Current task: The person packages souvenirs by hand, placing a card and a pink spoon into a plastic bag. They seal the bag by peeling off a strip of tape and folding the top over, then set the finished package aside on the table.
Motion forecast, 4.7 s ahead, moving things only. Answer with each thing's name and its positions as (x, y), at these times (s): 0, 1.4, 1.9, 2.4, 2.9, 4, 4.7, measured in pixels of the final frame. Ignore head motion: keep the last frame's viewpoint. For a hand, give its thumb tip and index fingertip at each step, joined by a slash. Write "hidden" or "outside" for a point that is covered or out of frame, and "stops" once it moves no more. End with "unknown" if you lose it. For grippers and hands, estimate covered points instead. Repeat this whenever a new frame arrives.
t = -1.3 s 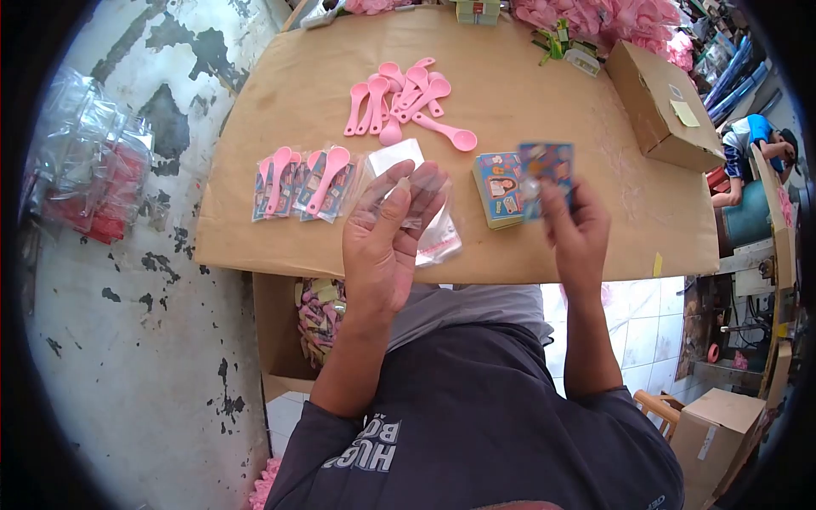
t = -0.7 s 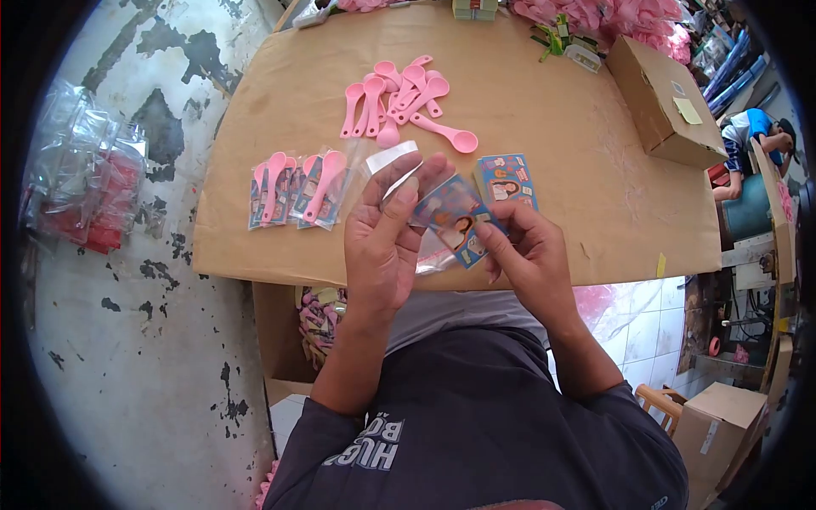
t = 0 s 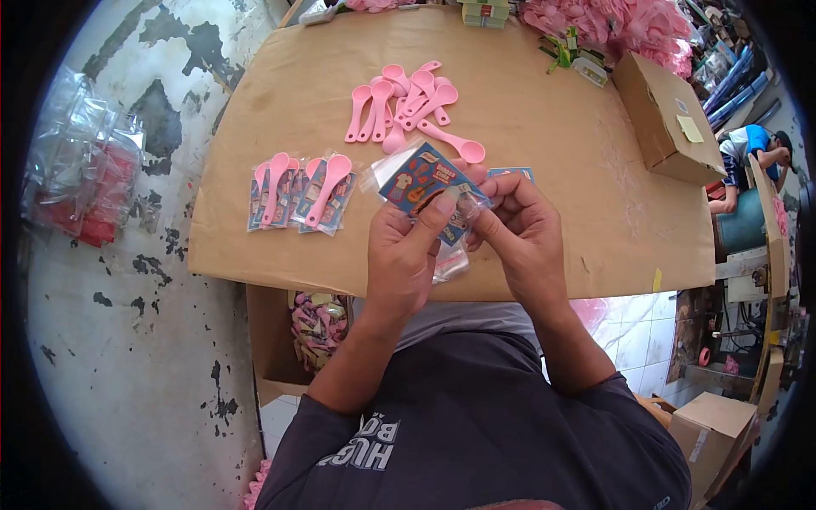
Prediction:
blue printed card: (431, 191) (314, 234) (318, 239) (317, 208) (334, 205) (337, 203) (385, 228)
clear plastic bag: (427, 189) (322, 235) (318, 239) (322, 208) (338, 205) (347, 207) (390, 227)
pink plastic spoon: (454, 142) (426, 133) (417, 116) (450, 227) (444, 213) (401, 222) (384, 210)
left hand: (446, 193)/(453, 158) (271, 203)/(291, 173) (274, 215)/(299, 178) (261, 195)/(288, 154) (279, 193)/(302, 153) (298, 194)/(323, 147) (361, 195)/(382, 154)
right hand: (476, 202)/(474, 195) (438, 141)/(436, 132) (431, 122)/(414, 107) (497, 222)/(505, 214) (494, 220)/(500, 214) (465, 234)/(463, 222) (447, 249)/(454, 227)

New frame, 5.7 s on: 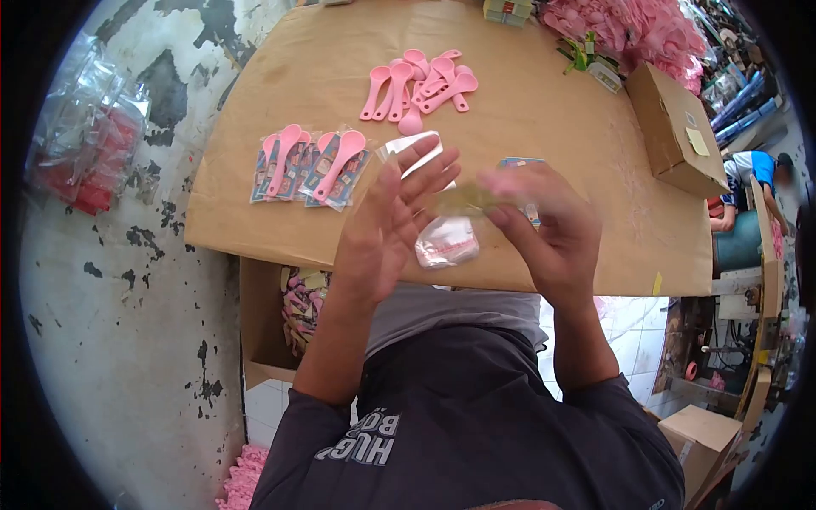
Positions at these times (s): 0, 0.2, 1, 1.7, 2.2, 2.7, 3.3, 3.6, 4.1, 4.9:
blue printed card: (469, 199) (456, 232) (475, 260) (455, 233) (480, 237) (476, 227) (297, 154) (287, 148) stops
clear plastic bag: (469, 199) (458, 223) (482, 246) (455, 230) (480, 237) (476, 225) (297, 151) (288, 145) stops
pink plastic spoon: (500, 186) (461, 193) (488, 236) (459, 201) (466, 201) (473, 201) (298, 149) (286, 144) (291, 138) (291, 138)
clear plastic bag: hidden hidden hidden hidden hidden hidden (426, 196) (422, 196) (408, 185) (354, 178)
left hand: (397, 161)/(442, 141) (464, 198)/(473, 169) (483, 246)/(477, 174) (456, 208)/(456, 184) (443, 212)/(450, 198) (462, 221)/(467, 200) (288, 177)/(301, 147) (324, 167)/(319, 147) (409, 197)/(428, 206) (371, 166)/(370, 175)
right hand: (481, 212)/(487, 169) (473, 218)/(490, 155) (517, 177)/(523, 161) (490, 210)/(483, 195) (512, 206)/(501, 206) (506, 211)/(521, 184) (467, 221)/(469, 202) (445, 233)/(450, 220) (455, 220)/(456, 209) (434, 249)/(439, 231)

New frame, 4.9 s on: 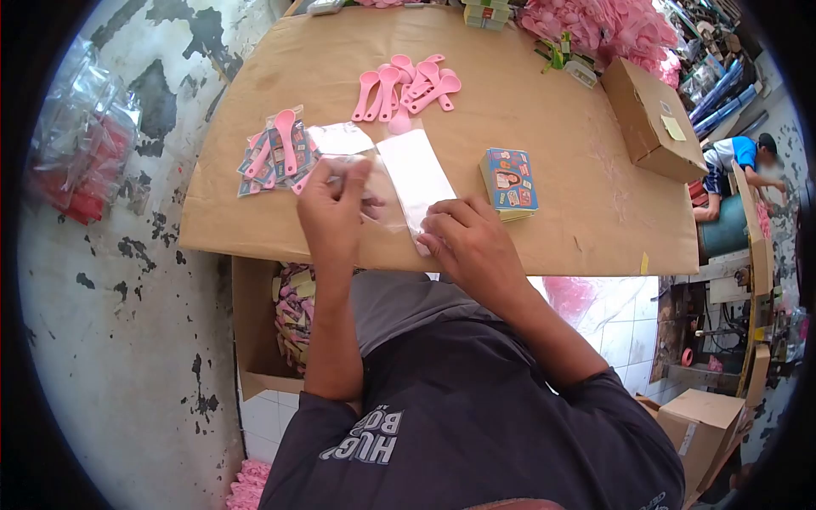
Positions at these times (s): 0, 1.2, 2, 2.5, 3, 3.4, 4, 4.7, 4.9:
clear plastic bag: (351, 172) (481, 158) (446, 140) (452, 150) (467, 155) (387, 155) (365, 166) (360, 142) (396, 146)
blue printed card: (511, 180) (530, 194) (469, 154) (454, 152) (462, 148) (383, 146) (362, 163) (355, 135) (390, 137)
pink plastic spoon: (437, 92) (437, 92) (437, 92) (437, 92) (437, 92) (437, 92) (415, 107) (466, 170) (419, 160)
left hand: (367, 159)/(365, 168) (483, 144)/(481, 132) (466, 142)/(469, 130) (457, 126)/(433, 82) (467, 127)/(472, 95) (365, 110)/(386, 93) (335, 130)/(360, 113) (312, 116)/(337, 94) (343, 116)/(372, 93)
right hand: (428, 236)/(433, 219) (553, 198)/(540, 201) (507, 168)/(504, 162) (488, 167)/(478, 159) (483, 170)/(508, 173) (489, 182)/(487, 168) (428, 106)/(409, 98) (510, 169)/(515, 162) (482, 176)/(477, 166)

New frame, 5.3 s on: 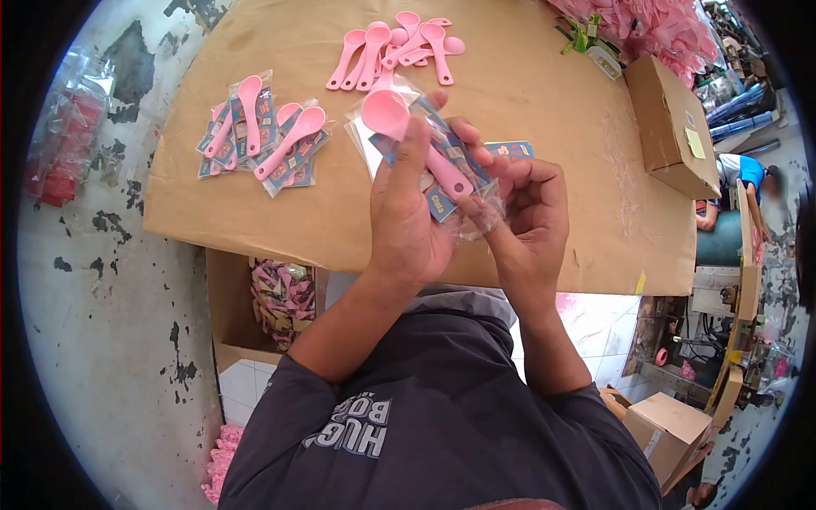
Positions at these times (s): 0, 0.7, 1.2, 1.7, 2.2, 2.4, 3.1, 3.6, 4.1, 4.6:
clear plastic bag: (427, 156) (454, 180) (479, 183) (476, 215) (468, 227) (457, 199) (460, 210) (484, 204) (310, 102) (291, 105)
blue printed card: (427, 159) (455, 185) (480, 194) (471, 232) (465, 234) (454, 209) (460, 212) (485, 204) (309, 106) (293, 110)
pink plastic spoon: (416, 143) (442, 159) hidden hidden hidden (436, 252) (444, 254) (371, 173) (302, 99) (287, 103)
clear plastic bag: (392, 134) (392, 134) (392, 134) (392, 134) (392, 134) (392, 134) (392, 134) (392, 134) (392, 134) (392, 177)
left hand: (392, 114)/(431, 90) (431, 136)/(483, 129) (497, 176)/(500, 143) (482, 211)/(479, 127) (466, 219)/(462, 152) (460, 179)/(464, 156) (435, 174)/(446, 155) (474, 197)/(459, 135) (279, 107)/(279, 82) (278, 163)/(286, 142)
right hand: (469, 199)/(502, 158) (470, 214)/(449, 195) (499, 184)/(526, 121) (516, 153)/(522, 127) (610, 132)/(622, 121) (621, 170)/(627, 160) (517, 173)/(506, 164) (521, 191)/(541, 167) (490, 188)/(500, 149) (418, 218)/(422, 205)

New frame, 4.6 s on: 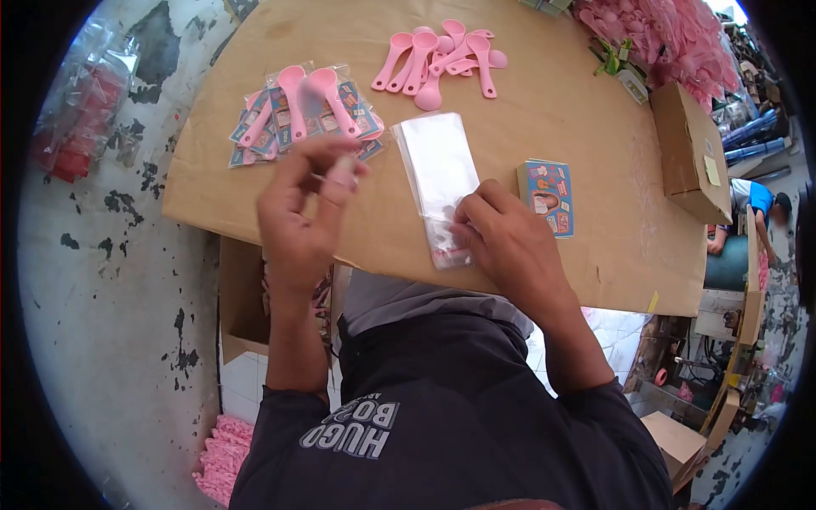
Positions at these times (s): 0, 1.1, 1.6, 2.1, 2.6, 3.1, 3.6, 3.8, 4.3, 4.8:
clear plastic bag: (440, 185) (427, 166) (449, 187) (482, 204) (493, 192) (478, 197) (393, 185) (354, 185) (354, 204) (326, 158)
blue printed card: (549, 198) (576, 193) (531, 198) (539, 221) (510, 199) (477, 192) (386, 173) (333, 175) (340, 197) (313, 155)
pink plastic spoon: (483, 64) (483, 64) (483, 64) (483, 64) (483, 64) (483, 64) (483, 64) (483, 64) (484, 58) (533, 131)
left hand: (333, 159)/(342, 139) (447, 158)/(451, 131) (491, 177)/(496, 145) (528, 198)/(540, 172) (542, 199)/(534, 140) (489, 157)/(481, 83) (372, 120)/(399, 98) (307, 125)/(333, 102) (317, 147)/(346, 118) (270, 125)/(296, 89)
right hand: (461, 226)/(466, 214) (591, 191)/(585, 195) (553, 211)/(541, 203) (570, 230)/(564, 209) (543, 216)/(539, 206) (506, 221)/(518, 209) (497, 257)/(490, 248) (613, 172)/(603, 155) (490, 75)/(505, 66) (556, 152)/(558, 144)

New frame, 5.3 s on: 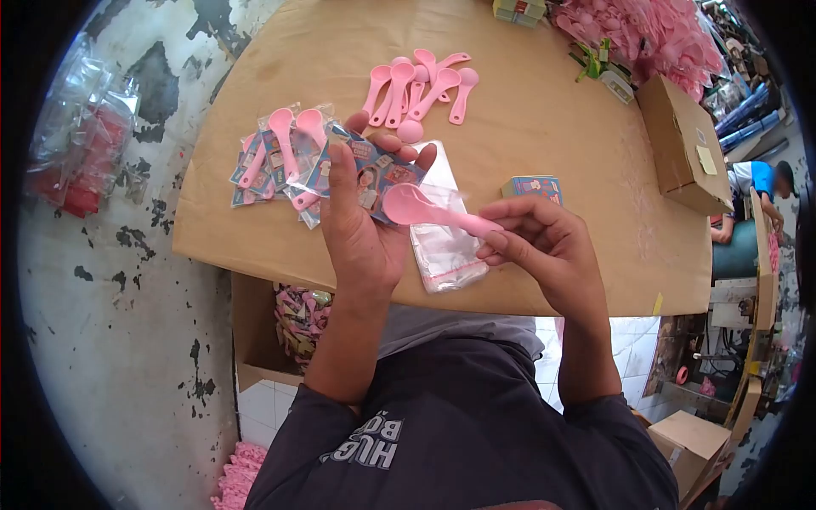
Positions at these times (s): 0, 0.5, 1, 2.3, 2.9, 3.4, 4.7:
clear plastic bag: (383, 178) (402, 187) (433, 203) (491, 200) (520, 247) (495, 227) (522, 258)
blue printed card: (370, 172) (385, 178) (428, 200) (485, 228) (511, 263) (487, 253) (522, 261)
pink plastic spoon: (440, 214) (444, 207) (423, 188) (487, 193) (524, 234) (490, 215) (516, 219)
left hand: (327, 147)/(361, 112) (348, 151)/(381, 114) (405, 157)/(442, 134) (492, 201)/(488, 158) (520, 238)/(518, 168) (489, 217)/(498, 192) (479, 221)/(484, 216)
right hand: (498, 228)/(490, 211) (507, 227)/(502, 211) (479, 234)/(507, 192) (526, 198)/(548, 159) (551, 177)/(556, 162) (643, 197)/(641, 190) (559, 231)/(551, 218)

